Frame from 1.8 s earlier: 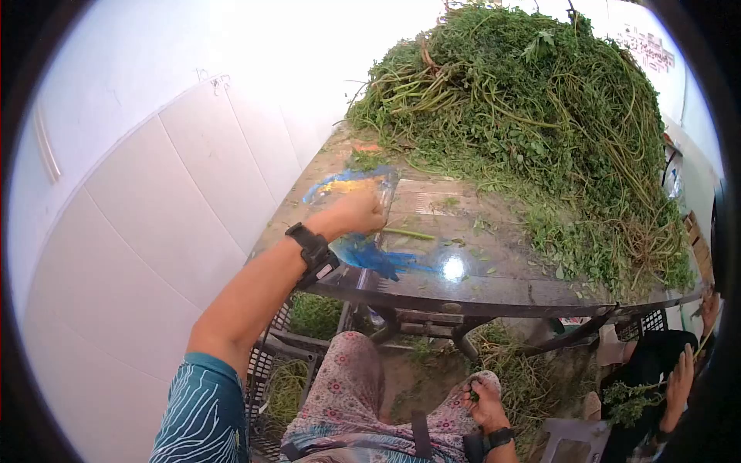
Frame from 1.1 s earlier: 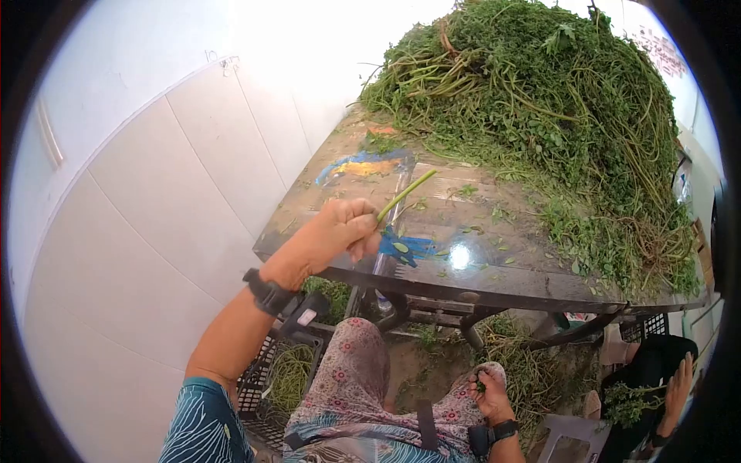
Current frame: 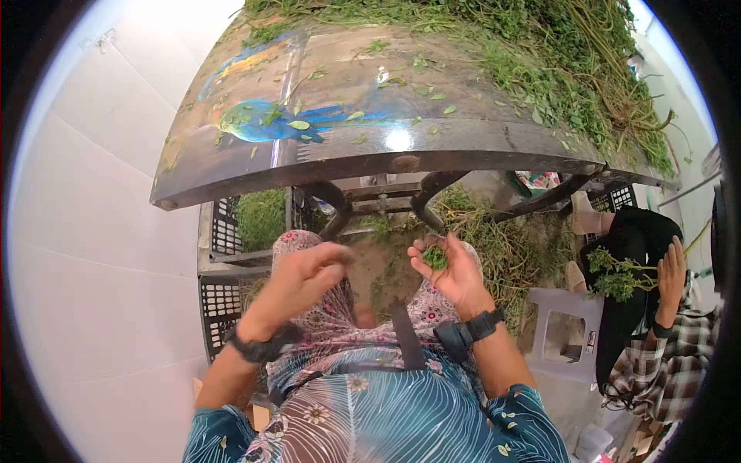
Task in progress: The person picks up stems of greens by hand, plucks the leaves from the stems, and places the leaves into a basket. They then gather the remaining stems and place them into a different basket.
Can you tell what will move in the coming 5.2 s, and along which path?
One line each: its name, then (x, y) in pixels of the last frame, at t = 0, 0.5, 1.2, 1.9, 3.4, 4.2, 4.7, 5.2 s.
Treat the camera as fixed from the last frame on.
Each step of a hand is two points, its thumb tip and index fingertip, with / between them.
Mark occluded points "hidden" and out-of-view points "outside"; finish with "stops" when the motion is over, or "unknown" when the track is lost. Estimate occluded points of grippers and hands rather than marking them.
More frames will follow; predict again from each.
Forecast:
thin leafy green stem: hidden hidden hidden hidden (407, 67) (393, 77) (391, 85) (372, 81)
left hand: (339, 271)/(349, 257) (380, 278)/(386, 251) (274, 237)/(298, 235) (416, 137)/(426, 112) (394, 102)/(390, 69) (384, 94)/(383, 90) (377, 89)/(376, 96) (369, 80)/(376, 80)
right hand: (450, 231)/(428, 237) (334, 278)/(330, 249) (400, 288)/(397, 277) (529, 214)/(516, 204) (421, 47)/(408, 41) (405, 86)/(408, 81) (420, 64)/(405, 68) (388, 89)/(392, 88)

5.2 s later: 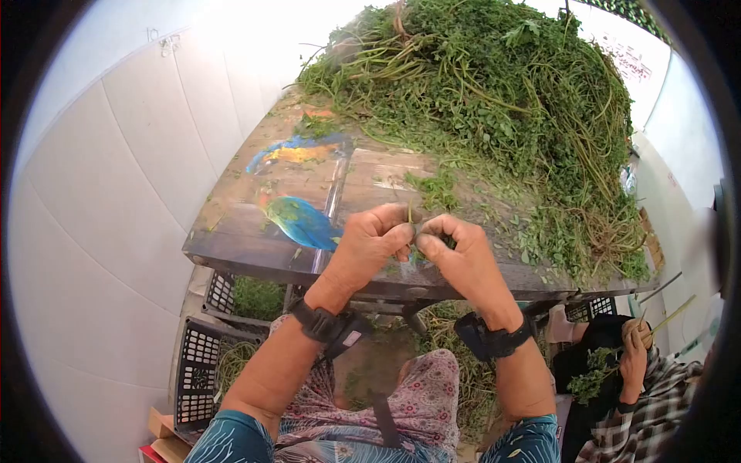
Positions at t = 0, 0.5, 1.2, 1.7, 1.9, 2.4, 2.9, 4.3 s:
thin leafy green stem: (411, 229) (413, 220) (411, 226) (413, 224) (409, 220) (404, 215) (405, 218) (395, 222)
left hand: (409, 228)/(413, 226) (407, 228)/(411, 223) (405, 227)/(406, 220) (407, 227)/(406, 222) (404, 223)/(403, 218) (397, 215)/(395, 211) (400, 218)/(400, 213) (383, 210)/(383, 201)
right hand: (422, 241)/(423, 236) (446, 221)/(439, 225) (429, 237)/(427, 231) (438, 227)/(438, 218) (432, 218)/(433, 212) (451, 214)/(447, 205) (432, 226)/(434, 210) (516, 184)/(504, 182)

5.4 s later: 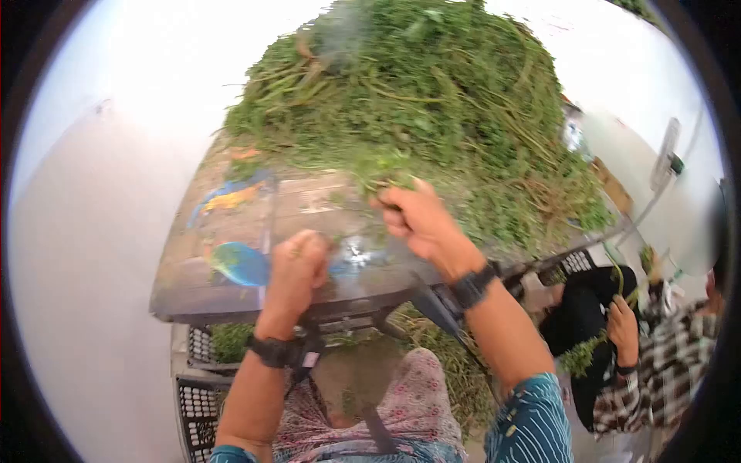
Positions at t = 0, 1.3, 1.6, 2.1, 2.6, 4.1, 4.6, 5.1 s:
bushy green sprig: (382, 176) (326, 230) (315, 232) (303, 221) (304, 218) (329, 221) (327, 236) (327, 237)
handful of plucked leaves: hidden hidden (363, 242) (358, 231) hidden (366, 219) (358, 223) (351, 227)
left hand: (321, 239)/(330, 253) (307, 230)/(309, 230) (305, 230)/(309, 228) (295, 228)/(299, 225) (296, 225)/(298, 222) (330, 240)/(331, 235) (326, 239)/(324, 237) (325, 239)/(323, 236)
right hand: (381, 194)/(379, 183) (376, 219)/(367, 213) (345, 250)/(340, 233) (358, 235)/(354, 230) (371, 199)/(367, 200) (340, 222)/(336, 218) (342, 237)/(339, 222) (341, 229)/(337, 219)

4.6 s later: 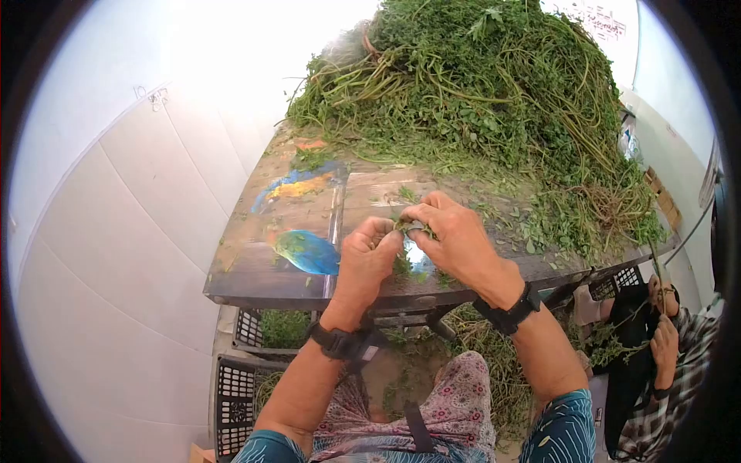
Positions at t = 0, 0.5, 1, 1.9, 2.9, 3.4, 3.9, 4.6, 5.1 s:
slender green sprig: hidden hidden hidden (413, 243) (416, 251) (401, 255) (402, 251) (415, 240) (415, 220)
handful of plucked leaves: (433, 219) (426, 222) (502, 219) (461, 217) (443, 237) (450, 223) (461, 250) (443, 257) (442, 229)
left hand: (399, 233)/(397, 231) (398, 232)/(396, 229) (388, 226)/(389, 222) (387, 229)/(395, 227) (391, 230)/(391, 236) (388, 227)/(389, 232) (383, 224)/(387, 229) (380, 223)/(383, 227) (394, 229)/(395, 235)
right hand: (417, 232)/(414, 216) (416, 223)/(412, 214) (500, 192)/(493, 189) (440, 224)/(432, 214) (432, 234)/(427, 229) (425, 223)/(423, 222) (446, 221)/(436, 217) (432, 236)/(427, 236) (445, 206)/(438, 202)

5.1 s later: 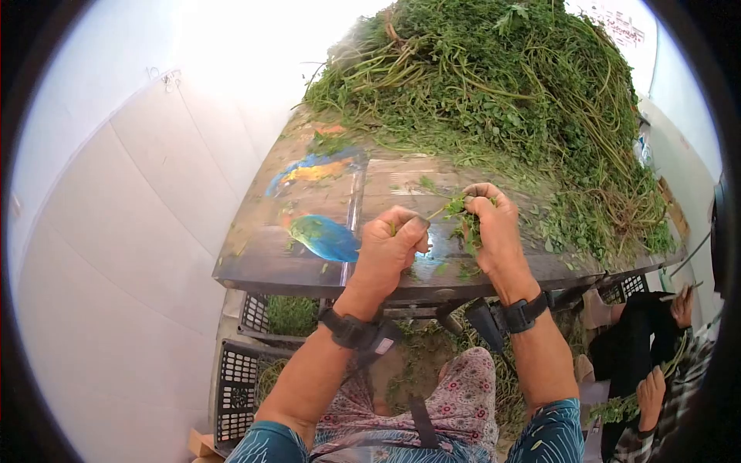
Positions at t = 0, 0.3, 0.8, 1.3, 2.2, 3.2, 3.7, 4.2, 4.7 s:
handful of plucked leaves: (467, 221) (533, 205) (523, 263) (478, 270) (522, 211) (512, 258) (518, 256) (523, 254) (400, 283)
bunch of short stripped stems: hidden hidden (378, 237) (378, 243) (381, 240) (272, 329) (242, 383) hidden hidden
left hand: (419, 219)/(420, 224) (402, 208)/(406, 214) (373, 206)/(384, 207) (372, 207)/(379, 214) (372, 205)/(387, 214) (266, 295)/(279, 313) (236, 370)/(242, 375) (229, 356)/(234, 359) (358, 263)/(388, 257)
right hand: (471, 198)/(464, 194) (537, 181)/(533, 170) (520, 232)/(516, 231) (478, 258)/(486, 253) (514, 212)/(517, 207) (499, 239)/(498, 236) (508, 229)/(507, 227) (513, 225)/(515, 220) (402, 256)/(401, 236)

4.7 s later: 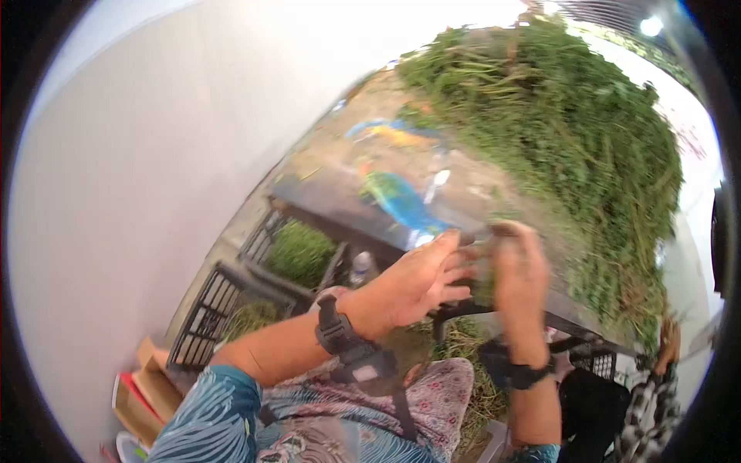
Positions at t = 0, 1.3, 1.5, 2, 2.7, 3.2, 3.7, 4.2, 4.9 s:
handful of plucked leaves: (485, 266) (444, 205) (441, 202) (449, 204) (481, 210) (356, 142) hidden hidden hidden
left hand: (453, 234)/(472, 241) (447, 202)/(444, 199) (446, 203)/(444, 201) (447, 202)/(446, 204) (478, 206)/(477, 197) (355, 127)/(358, 116) (346, 118)/(341, 125) (498, 171)/(493, 178) (387, 119)/(382, 113)
right hand: (500, 243)/(499, 227) (505, 202)/(506, 198) (504, 200)/(509, 187) (531, 245)/(528, 232) (537, 283)/(538, 272) (534, 280)/(536, 267) (534, 279)/(537, 267) (539, 272)/(540, 265) (541, 277)/(542, 270)

